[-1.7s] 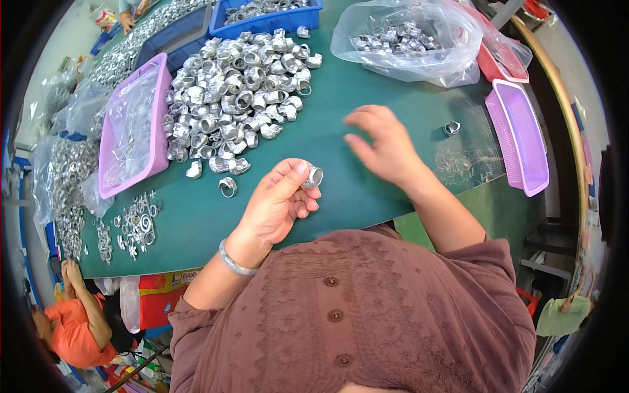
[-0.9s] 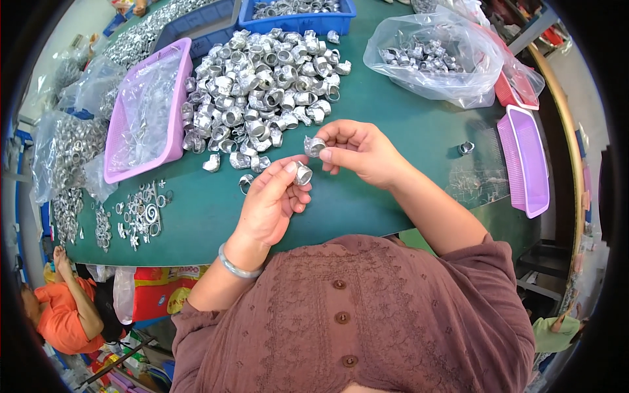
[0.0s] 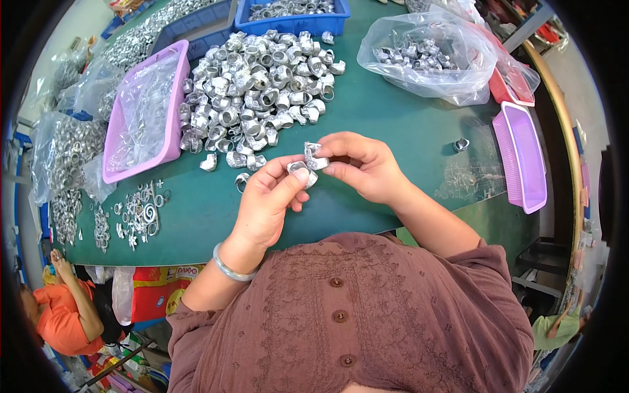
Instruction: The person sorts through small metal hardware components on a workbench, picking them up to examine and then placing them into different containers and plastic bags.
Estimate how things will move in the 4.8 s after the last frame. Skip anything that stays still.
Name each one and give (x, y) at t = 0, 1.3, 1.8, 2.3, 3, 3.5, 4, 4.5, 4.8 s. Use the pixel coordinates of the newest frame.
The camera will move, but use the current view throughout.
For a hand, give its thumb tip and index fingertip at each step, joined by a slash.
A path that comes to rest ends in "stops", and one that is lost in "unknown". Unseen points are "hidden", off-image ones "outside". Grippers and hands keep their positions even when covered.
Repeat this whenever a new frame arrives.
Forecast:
silver metal ring: (303, 175) (311, 179) (315, 180) (319, 183) (335, 181) (343, 182) (347, 184) (355, 189) (364, 185)
silver metal ring: (314, 156) (328, 171) (334, 174) (338, 177) hidden hidden hidden hidden hidden
left hand: (299, 170)/(305, 160) (296, 159)/(315, 180) (298, 158)/(317, 179) (299, 159)/(321, 183) (322, 156)/(334, 181) (327, 152)/(346, 183) (345, 165)/(337, 179) (354, 165)/(348, 181) (356, 154)/(366, 190)
right hand: (328, 168)/(320, 153) (337, 175)/(327, 166) (345, 181)/(332, 173) (348, 180)/(336, 180) (441, 38)/(447, 26) (361, 182)/(349, 171) (358, 188)/(351, 175) (365, 191)/(361, 180) (376, 181)/(368, 179)

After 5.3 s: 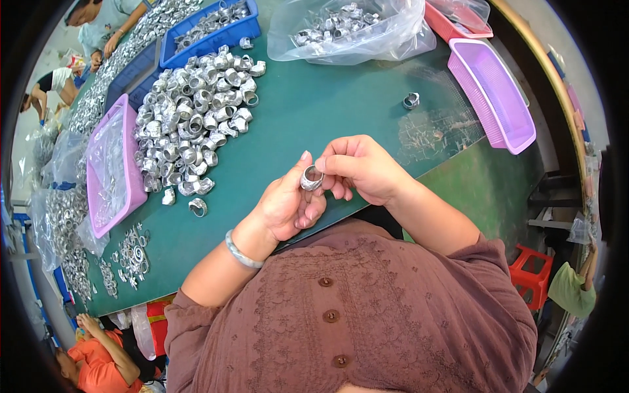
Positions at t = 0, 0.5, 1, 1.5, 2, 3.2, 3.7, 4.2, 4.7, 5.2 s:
silver metal ring: (312, 178) (310, 177) (300, 144) (246, 4) hidden hidden hidden hidden hidden hidden
silver metal ring: (198, 207) (198, 207) (198, 207) (198, 207) (198, 207) (198, 207) (198, 207) (209, 214) (212, 214) (231, 211)
silver metal ring: hidden hidden hidden hidden hidden hidden (233, 158) (253, 190) (242, 199) (256, 205)
left hand: (301, 152)/(320, 186) (301, 152)/(312, 177) (315, 151)/(300, 128) (233, 173)/(221, 160) (196, 197)/(184, 186) (220, 207)/(206, 193) (223, 215)/(203, 196) (229, 220)/(210, 205) (238, 218)/(227, 199) (254, 219)/(248, 197)
right hand: (321, 161)/(325, 172) (382, 109)/(389, 95) (318, 123)/(301, 137) outside (238, 110)/(230, 96) (217, 131)/(209, 122) (238, 170)/(227, 155) (258, 198)/(245, 180) (255, 210)/(219, 177) (267, 216)/(237, 190)

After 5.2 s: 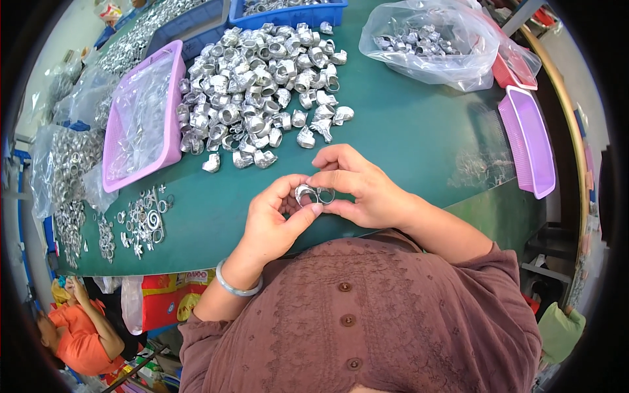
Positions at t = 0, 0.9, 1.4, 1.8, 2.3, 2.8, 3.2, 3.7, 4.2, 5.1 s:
silver metal ring: (306, 195) (307, 187) (313, 190) (321, 189) (314, 181) (314, 181) (330, 177) hidden hidden hidden
silver metal ring: (325, 194) (323, 199) (333, 194) (341, 187) (336, 181) (335, 182) (355, 170) hidden hidden hidden
silver metal ring: (306, 138) (306, 138) (306, 138) (306, 138) (306, 138) (306, 138) (306, 138) (306, 138) (307, 137) (307, 166)
ornate silver metal ring: (321, 129) (321, 129) (321, 129) (321, 129) (321, 129) (321, 129) (321, 129) (321, 129) (320, 129) (330, 156)
left hand: (316, 207)/(312, 183) (288, 169)/(311, 193) (291, 167)/(315, 197) (298, 165)/(322, 194) (290, 159)/(324, 189) (291, 158)/(322, 190) (299, 161)/(326, 194) (279, 168)/(276, 161) (314, 147)/(297, 140) (316, 171)/(314, 150)
right hand: (329, 207)/(314, 173) (336, 193)/(321, 187) (347, 179)/(336, 183) (351, 172)/(341, 177) (347, 168)/(336, 173) (346, 167)/(330, 170) (337, 169)/(331, 169) (404, 43)/(403, 22) (331, 145)/(338, 136) (341, 155)/(336, 152)

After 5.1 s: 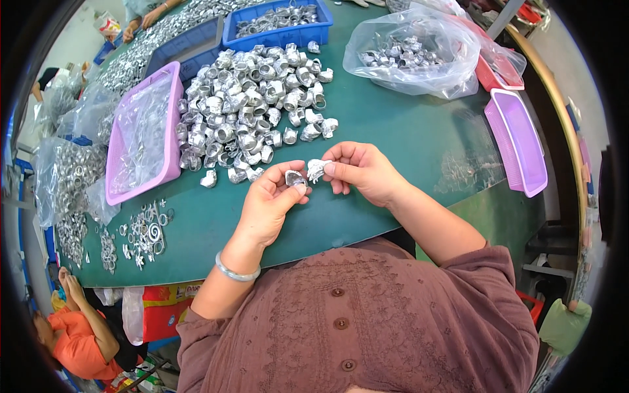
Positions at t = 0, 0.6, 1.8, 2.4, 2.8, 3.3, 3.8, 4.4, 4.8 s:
silver metal ring: (296, 180) (297, 193) (302, 202) (298, 186) (280, 186) (281, 180) (294, 178) (305, 176) (305, 179)
ornate silver metal ring: (316, 170) (311, 179) (321, 176) (308, 21) hidden hidden hidden hidden hidden
silver metal ring: (311, 132) (311, 132) (311, 132) (311, 132) (311, 132) (310, 152) (312, 171) (321, 168) (321, 176)
left hand: (305, 184)/(303, 165) (296, 180)/(307, 175) (299, 167)/(314, 191) (286, 172)/(300, 171) (289, 192)/(285, 170) (293, 188)/(287, 167) (304, 189)/(299, 163) (311, 193)/(305, 157) (306, 186)/(308, 163)
right hand: (327, 168)/(324, 166) (323, 185)/(312, 170) (335, 167)/(321, 166) (298, 26)/(299, 30) (315, 121)/(308, 108) (319, 159)/(308, 147) (324, 169)/(305, 163) (332, 168)/(314, 158) (332, 172)/(316, 164)

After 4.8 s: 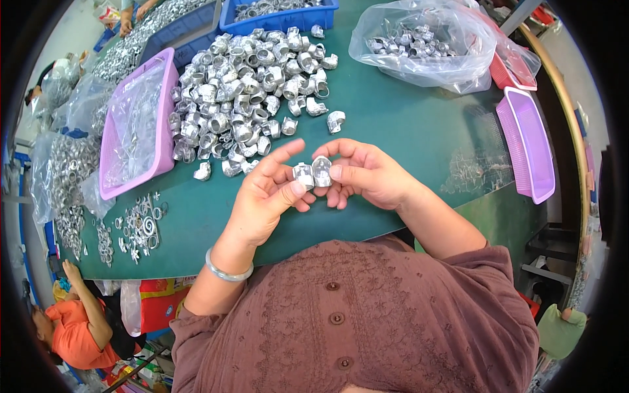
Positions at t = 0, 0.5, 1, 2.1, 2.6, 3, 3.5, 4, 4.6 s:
silver metal ring: (304, 176) (301, 180) (300, 181) (315, 183) (318, 185) (316, 185) (312, 183) (316, 173) (305, 171)
silver metal ring: (321, 172) (320, 177) (319, 176) (333, 179) (332, 179) (329, 183) (331, 193) (339, 186) (334, 176)
left hand: (304, 183)/(307, 157) (284, 166)/(308, 165) (287, 168)/(308, 170) (300, 168)/(314, 169) (309, 170)/(317, 169) (308, 169)/(317, 171) (299, 162)/(310, 175) (317, 181)/(320, 169) (312, 183)/(310, 166)
right hand: (333, 168)/(316, 158) (331, 161)/(316, 168) (332, 160)/(317, 172) (330, 166)/(315, 168) (334, 166)/(312, 167) (331, 164)/(310, 170) (322, 171)/(316, 184) (328, 164)/(325, 180) (339, 150)/(320, 164)

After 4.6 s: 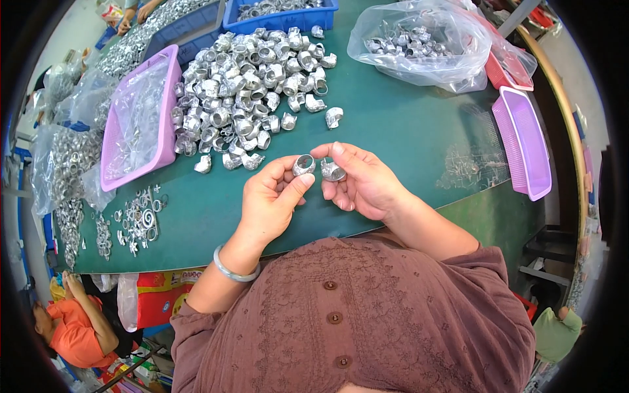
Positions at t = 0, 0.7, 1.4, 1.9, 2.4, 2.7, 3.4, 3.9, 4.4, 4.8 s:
silver metal ring: (304, 166) (302, 168) (303, 164) (328, 143) (315, 153) (315, 152) (293, 144) (296, 161) stops
silver metal ring: (332, 170) (323, 167) (436, 33) hidden hidden hidden hidden hidden hidden hidden
silver metal ring: hidden hidden hidden hidden hidden (377, 37) (323, 132) (312, 144) stops
left hand: (311, 177)/(309, 161) (309, 178)/(307, 161) (306, 174)/(306, 159) (331, 151)/(335, 139) (322, 160)/(321, 149) (321, 160)/(322, 149) (316, 142)/(314, 130) (298, 129)/(312, 148) stops
right hand: (337, 145)/(318, 159) (333, 164)/(313, 166) (428, 45)/(432, 31) (399, 50)/(392, 38) (386, 54)/(374, 50) (385, 47)/(381, 45) (332, 143)/(324, 123) (326, 145)/(314, 141) (326, 144)/(316, 144) (324, 149)/(319, 151)

